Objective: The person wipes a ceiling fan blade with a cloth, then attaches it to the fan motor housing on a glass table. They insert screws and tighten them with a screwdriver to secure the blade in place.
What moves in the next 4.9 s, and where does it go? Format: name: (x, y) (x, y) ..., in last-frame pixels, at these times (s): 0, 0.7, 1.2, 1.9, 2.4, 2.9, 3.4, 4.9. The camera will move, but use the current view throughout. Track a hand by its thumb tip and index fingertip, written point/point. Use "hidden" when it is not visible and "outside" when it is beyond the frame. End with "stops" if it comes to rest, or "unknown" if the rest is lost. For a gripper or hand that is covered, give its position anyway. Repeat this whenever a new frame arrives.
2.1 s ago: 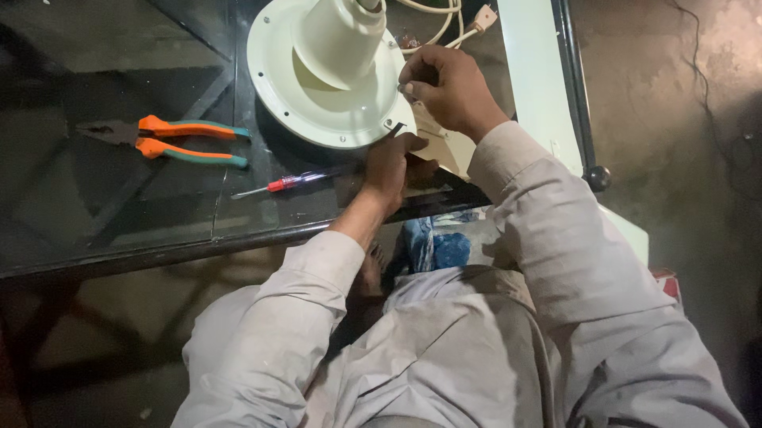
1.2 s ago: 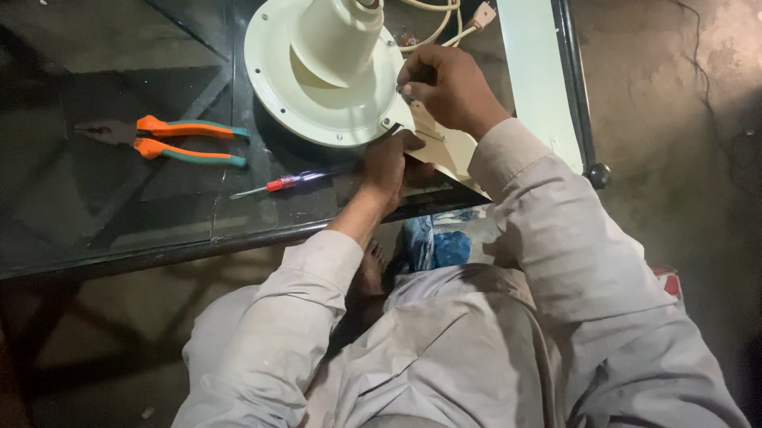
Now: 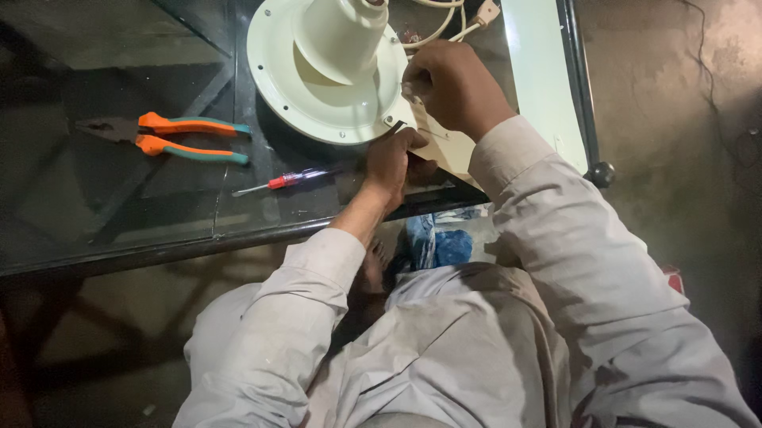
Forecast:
white fan blade: (458, 155) (461, 155) (463, 154) (451, 152) (491, 145) (521, 174) (521, 174) (479, 187)
right hand: (409, 87)/(410, 81) (404, 88)/(410, 80) (420, 73)/(426, 68) (410, 81)/(399, 75) (465, 186)/(465, 178) (430, 196)/(434, 182) (424, 188)/(430, 186) (475, 120)/(482, 111)

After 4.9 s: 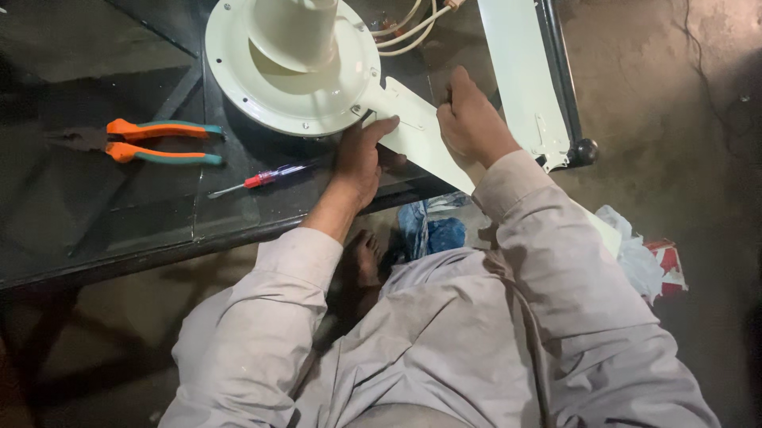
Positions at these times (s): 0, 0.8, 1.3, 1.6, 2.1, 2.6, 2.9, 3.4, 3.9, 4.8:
white fan blade: (456, 170) (458, 178) (457, 180) (458, 181) (460, 182) (460, 181) (459, 176) (439, 161) (435, 159) (432, 156)
right hand: (446, 104)/(454, 94) (445, 119)/(446, 104) (446, 118)/(446, 108) (445, 120)/(443, 111) (445, 121)/(441, 111) (443, 116)/(444, 108) (439, 90)/(444, 84) (385, 88)/(387, 77) (390, 81)/(381, 77) (381, 81)/(382, 80)

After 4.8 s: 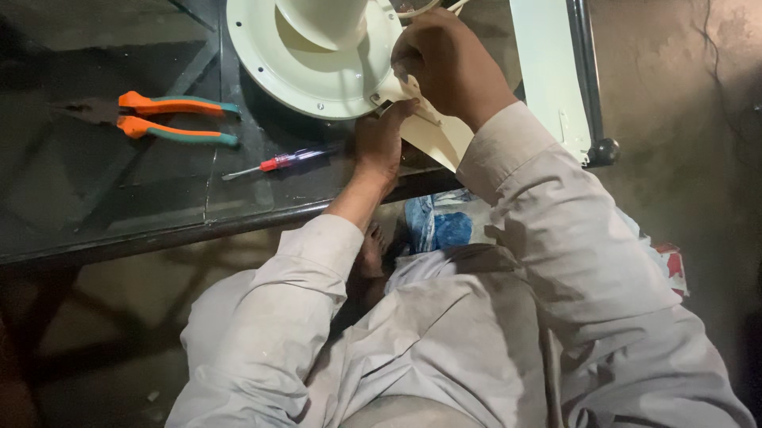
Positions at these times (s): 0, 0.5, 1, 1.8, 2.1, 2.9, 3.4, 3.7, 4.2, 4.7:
right hand: (404, 63)/(405, 62) (400, 63)/(406, 62) (409, 64)/(409, 66) (396, 65)/(407, 58) (395, 64)/(413, 61) (406, 81)/(407, 54) (407, 76)/(414, 58) (406, 58)/(417, 56) (410, 65)/(419, 57) (401, 58)/(417, 60)

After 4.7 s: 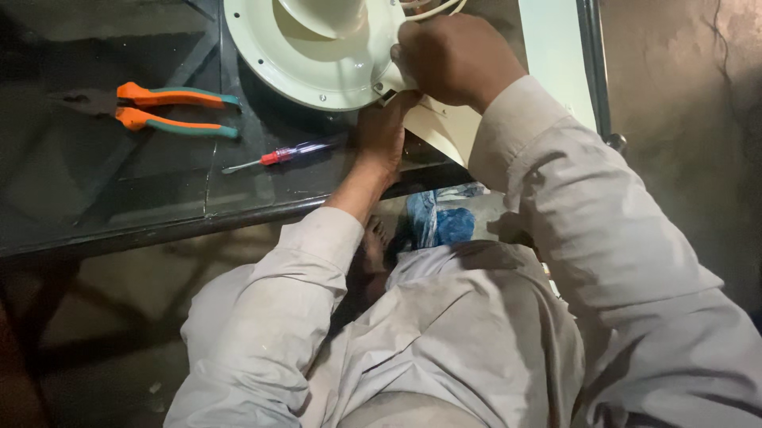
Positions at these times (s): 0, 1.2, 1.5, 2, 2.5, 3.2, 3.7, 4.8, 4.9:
white fan blade: (458, 138) (460, 139) (455, 138) (460, 139) (460, 139) (449, 132) (447, 133) (549, 171) (551, 171)
right hand: (401, 50)/(417, 52) (406, 81)/(404, 39) (408, 79)/(408, 44) (406, 81)/(407, 42) (399, 56)/(404, 33) (407, 57)/(406, 44) (403, 63)/(401, 47) (438, 166)/(467, 65) (444, 166)/(462, 72)

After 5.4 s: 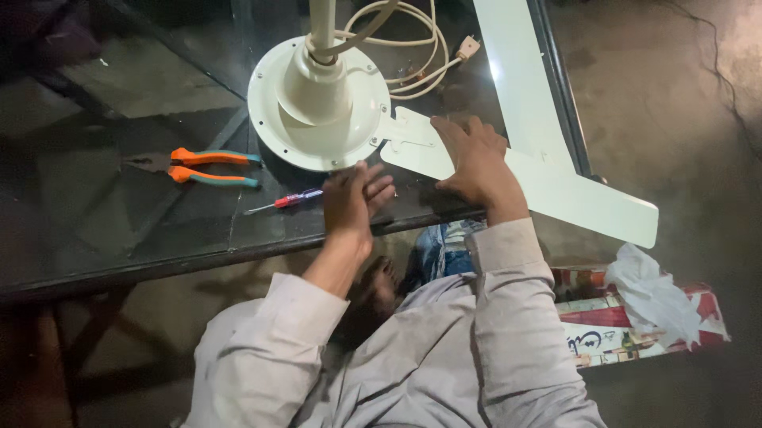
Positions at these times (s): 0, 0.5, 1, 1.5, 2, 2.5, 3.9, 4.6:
red and purple screwdriver: (287, 200) (294, 204) (334, 196) (449, 104) (423, 86) (420, 86) (410, 76) (417, 67)
left hand: (361, 163)/(364, 163) (303, 214)/(286, 182) (340, 206)/(334, 184) (360, 157)/(303, 132) (354, 139)/(284, 78) (356, 137)/(287, 75) stops
right hand: (441, 187)/(437, 119) (438, 187)/(436, 119) (424, 182)/(446, 101) (463, 95)/(463, 81) (426, 77)/(445, 51) (419, 82)/(442, 31) (411, 79)/(417, 25) (406, 66)/(427, 17)

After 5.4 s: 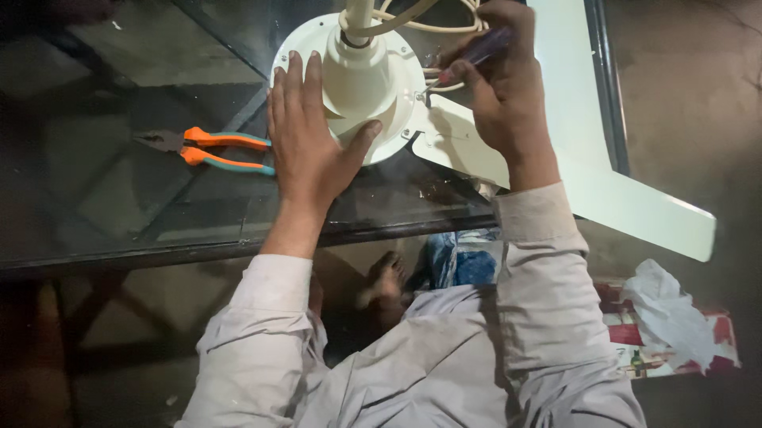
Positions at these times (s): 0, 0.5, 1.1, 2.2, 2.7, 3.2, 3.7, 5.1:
red and purple screwdriver: (460, 68) (443, 99) (430, 104) (431, 103) (424, 106) (437, 103) (434, 110) (424, 106)
right hand: (458, 60)/(483, 19) (424, 100)/(466, 66) (423, 118)/(447, 59) (418, 98)/(442, 50) (420, 110)/(437, 69) (445, 98)/(460, 65) (440, 105)/(449, 68) (431, 102)/(445, 83)

